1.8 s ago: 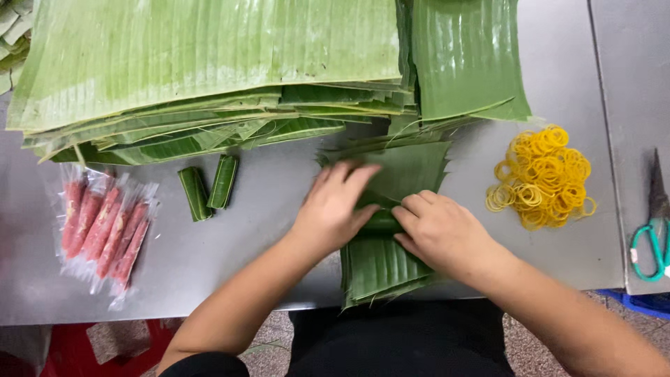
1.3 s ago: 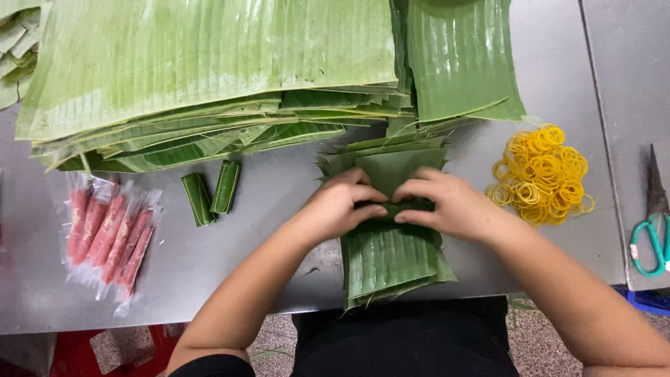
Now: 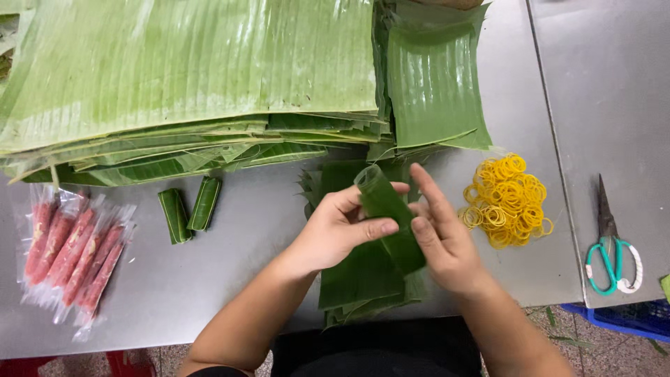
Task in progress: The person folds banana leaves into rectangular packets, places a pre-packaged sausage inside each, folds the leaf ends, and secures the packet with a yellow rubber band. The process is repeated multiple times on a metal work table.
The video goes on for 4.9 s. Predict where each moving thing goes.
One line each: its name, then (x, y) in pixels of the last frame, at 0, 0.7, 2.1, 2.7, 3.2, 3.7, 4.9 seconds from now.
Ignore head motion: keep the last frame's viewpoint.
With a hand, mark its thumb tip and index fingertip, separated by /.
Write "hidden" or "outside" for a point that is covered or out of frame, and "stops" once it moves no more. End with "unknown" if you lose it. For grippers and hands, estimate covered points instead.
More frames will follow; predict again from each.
rolled banana leaf packet: (389, 220) (397, 230) (405, 261) (416, 253) (412, 263) (407, 285) (370, 215)
yellow rubber band: hidden hidden hidden hidden hidden (526, 222) (376, 258)
left hand: (390, 228)/(402, 192) (394, 232)/(388, 170) (389, 255)/(409, 256) (384, 269)/(415, 224) (396, 291)/(398, 217) (383, 321)/(408, 243) (370, 255)/(345, 163)
right hand: (412, 223)/(415, 174) (389, 269)/(395, 211) (382, 269)/(385, 242) (419, 245)/(404, 236) (430, 243)/(413, 221) (525, 225)/(529, 216) (381, 300)/(380, 297)

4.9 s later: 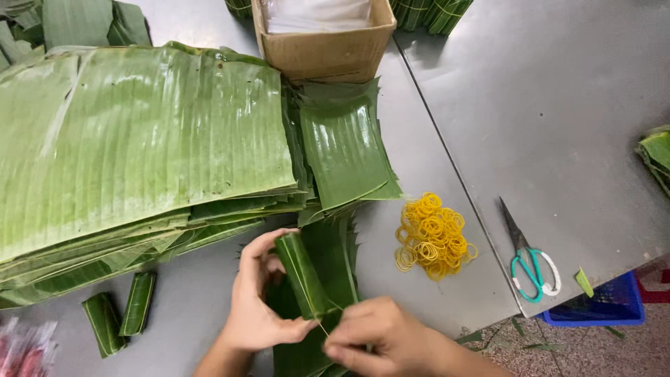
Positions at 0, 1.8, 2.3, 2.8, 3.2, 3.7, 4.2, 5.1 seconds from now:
rolled banana leaf packet: (304, 278) (282, 329) (174, 311) (168, 318) stops
teal-handled scissors: (524, 251) (524, 251) (531, 243) (537, 237) (230, 320) (154, 281) (186, 291) (148, 267)
yellow rubber band: (317, 317) hidden hidden (171, 318) stops
large pale banana leaf sheet: (141, 141) (141, 141) (141, 141) (133, 158) (129, 133) (124, 148) (126, 142) (119, 156)
left hand: (319, 313)/(281, 229) (277, 376)/(262, 289) (147, 301)/(139, 284) (97, 266)/(75, 206) (86, 218)/(69, 197) (120, 243)/(108, 219) (133, 225)/(118, 186) (126, 237)/(125, 204)
right hand: (339, 355)/(338, 351) (440, 271)/(434, 259) unknown

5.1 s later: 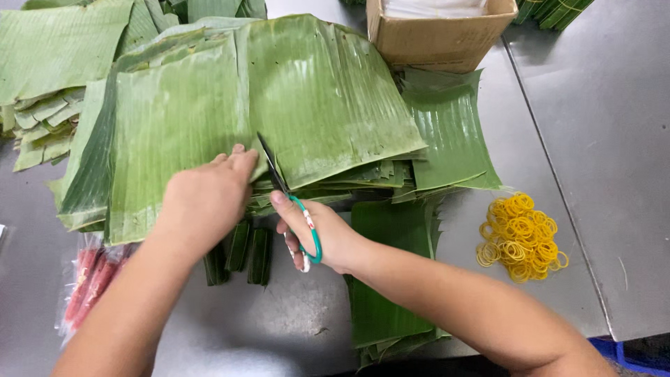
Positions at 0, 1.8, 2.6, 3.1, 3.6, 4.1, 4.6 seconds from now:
teal-handled scissors: (289, 199) (607, 219) stops
large pale banana leaf sheet: (246, 110) (188, 126) (160, 140) stops
cut banana leaf piece: hidden hidden (431, 64) (438, 182) (425, 187) (591, 161) (493, 194)
glossy green banana leaf sheet: hidden hidden (272, 113) (293, 118) stops
left hand: (239, 182)/(242, 153) (255, 189)/(253, 142) (293, 202)/(293, 183) (388, 226)/(392, 180) (406, 229)/(417, 206) (323, 185)/(338, 171) (434, 232)/(445, 224)

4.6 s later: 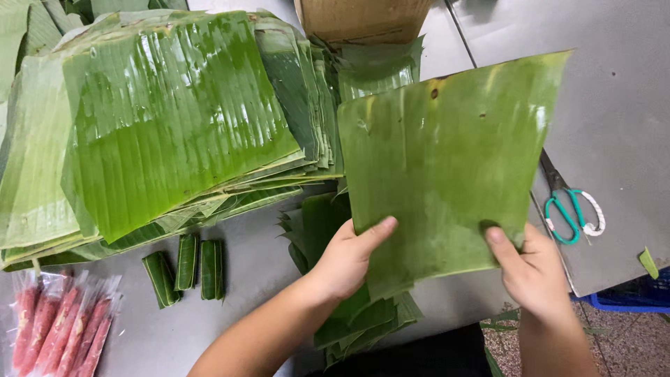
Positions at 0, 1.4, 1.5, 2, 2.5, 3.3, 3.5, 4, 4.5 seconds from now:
teal-handled scissors: (560, 191) (560, 191) (560, 191) (556, 199) (550, 289) (572, 319) (589, 339) (653, 246) (611, 230)
cut banana leaf piece: (445, 173) (301, 138) (362, 155) (338, 164) (338, 169) (505, 237) (534, 251) (396, 165) (381, 262)
left hand: (382, 219)/(399, 208) (331, 175)/(357, 162) (378, 186)/(406, 181) (366, 202)/(386, 181) (413, 179)/(410, 170) (535, 266)/(553, 229) (560, 286)/(581, 249) (431, 248)/(453, 201) (358, 303)/(363, 253)
right hand: (492, 234)/(480, 226) (655, 239)/(590, 258) (524, 245)/(515, 237) (563, 232)/(581, 205) (521, 302)/(541, 288) (559, 337)/(525, 315) (578, 346)/(543, 335) (628, 259)/(665, 260) (537, 322)/(540, 304)

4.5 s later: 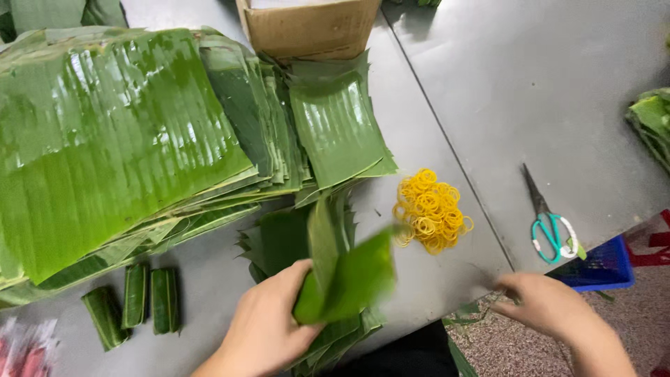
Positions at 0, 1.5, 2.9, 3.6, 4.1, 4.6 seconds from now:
cut banana leaf piece: (343, 270) (168, 300) (325, 312) (311, 287) (308, 286) (318, 288)
rectangular dark banana leaf wrapper: (298, 262) (328, 282) (308, 277) (309, 284) (307, 284) (315, 285)
left hand: (325, 316)/(325, 264) (229, 323)/(235, 285) (324, 340)/(320, 316) (65, 370)/(43, 351) (28, 375)/(14, 365) outside/(94, 373)
right hand: (489, 306)/(490, 289) (337, 286)/(352, 216) (343, 318)/(329, 288) (324, 331)/(304, 312) (322, 334)/(300, 312) (314, 337)/(307, 303)

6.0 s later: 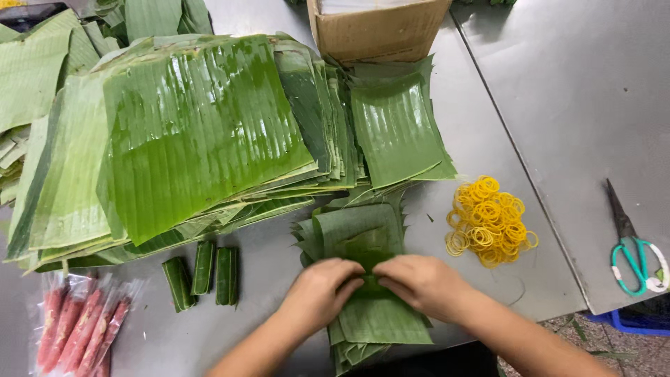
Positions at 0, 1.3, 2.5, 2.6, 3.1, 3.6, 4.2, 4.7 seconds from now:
rectangular dark banana leaf wrapper: (372, 274) (355, 266) (354, 249) (353, 235) (366, 256) (365, 249) (389, 259) (392, 287)
left hand: (360, 288)/(361, 276) (357, 297)/(356, 285) (355, 257)/(351, 235) (352, 253)/(346, 224) (377, 272)/(374, 232) (378, 252)/(369, 219) (385, 302)/(375, 219) (381, 294)/(395, 251)
right hand: (382, 290)/(376, 273) (375, 300)/(367, 281) (375, 265)/(362, 240) (371, 256)/(363, 226) (390, 256)/(386, 211) (382, 286)/(368, 242) (402, 293)/(390, 236) (384, 304)/(376, 271)

